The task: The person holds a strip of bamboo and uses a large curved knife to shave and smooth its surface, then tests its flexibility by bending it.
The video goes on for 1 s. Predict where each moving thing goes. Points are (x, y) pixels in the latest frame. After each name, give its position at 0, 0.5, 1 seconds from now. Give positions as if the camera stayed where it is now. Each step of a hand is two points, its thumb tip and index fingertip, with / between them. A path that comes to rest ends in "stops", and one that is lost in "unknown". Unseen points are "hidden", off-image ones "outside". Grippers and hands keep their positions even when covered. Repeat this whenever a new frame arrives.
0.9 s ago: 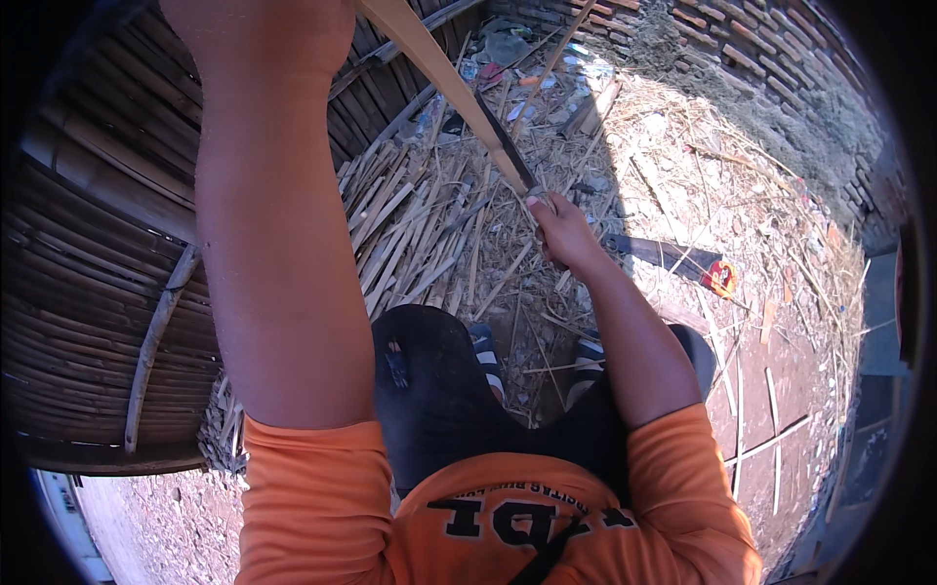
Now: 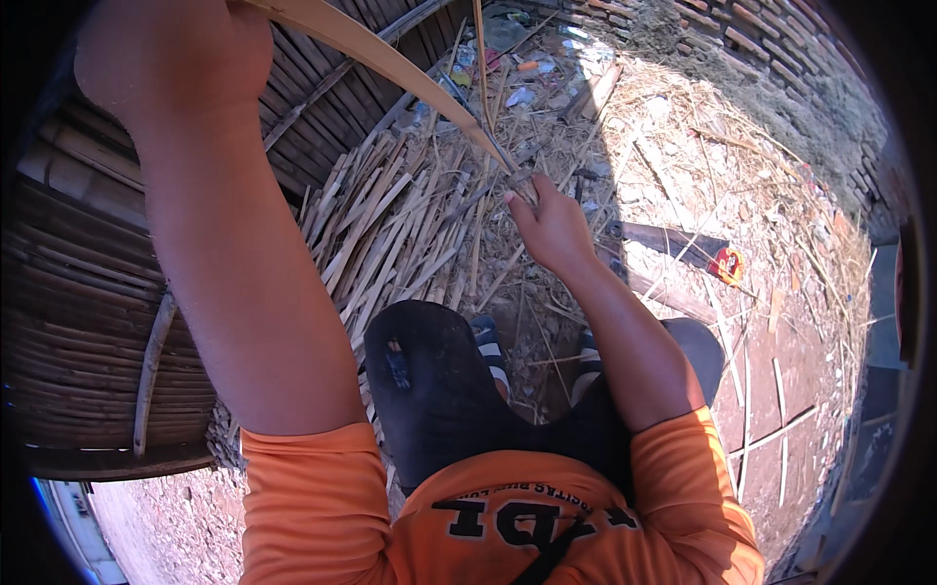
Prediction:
long flat bamboo strip: (387, 61) (365, 70) hidden
right hand: (510, 197)/(533, 185) (517, 199)/(528, 205) (511, 212)/(529, 206)

